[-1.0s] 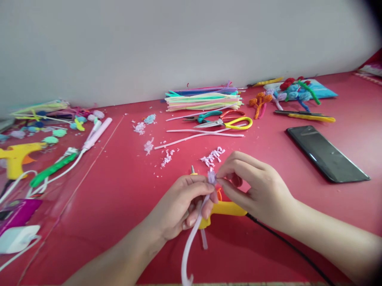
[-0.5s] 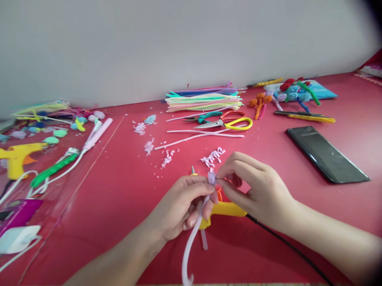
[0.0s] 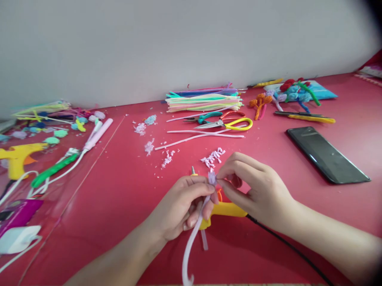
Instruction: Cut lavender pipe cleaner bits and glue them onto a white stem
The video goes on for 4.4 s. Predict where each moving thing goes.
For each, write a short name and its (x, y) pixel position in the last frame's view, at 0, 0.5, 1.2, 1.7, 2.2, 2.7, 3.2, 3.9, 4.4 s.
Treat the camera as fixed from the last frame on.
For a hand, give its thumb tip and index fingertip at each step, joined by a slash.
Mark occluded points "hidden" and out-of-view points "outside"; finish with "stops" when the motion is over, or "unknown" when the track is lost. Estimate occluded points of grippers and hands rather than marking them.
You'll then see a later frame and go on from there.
white pipe cleaner stem with lavender flower tip: (196, 226) (197, 225) (198, 211) (175, 193) (176, 204) (181, 209) (181, 211) (182, 210) (172, 187)
yellow hot glue gun with black cord: (214, 210) (214, 210) (214, 210) (206, 194) (226, 185) (231, 184) (230, 184) (226, 181) (223, 179)
left hand: (212, 187)/(218, 203) (211, 187)/(218, 202) (209, 178)/(212, 183) (179, 156)/(183, 160) (180, 160)/(181, 164) (184, 163)/(185, 169) (185, 163)/(184, 170) (184, 162)/(184, 167) (173, 155)/(173, 162)
right hand: (225, 181)/(221, 185) (226, 182)/(220, 183) (227, 171)/(219, 166) (229, 204)/(215, 192) (221, 196)/(219, 198) (222, 195)/(227, 198) (220, 195)/(229, 198) unknown

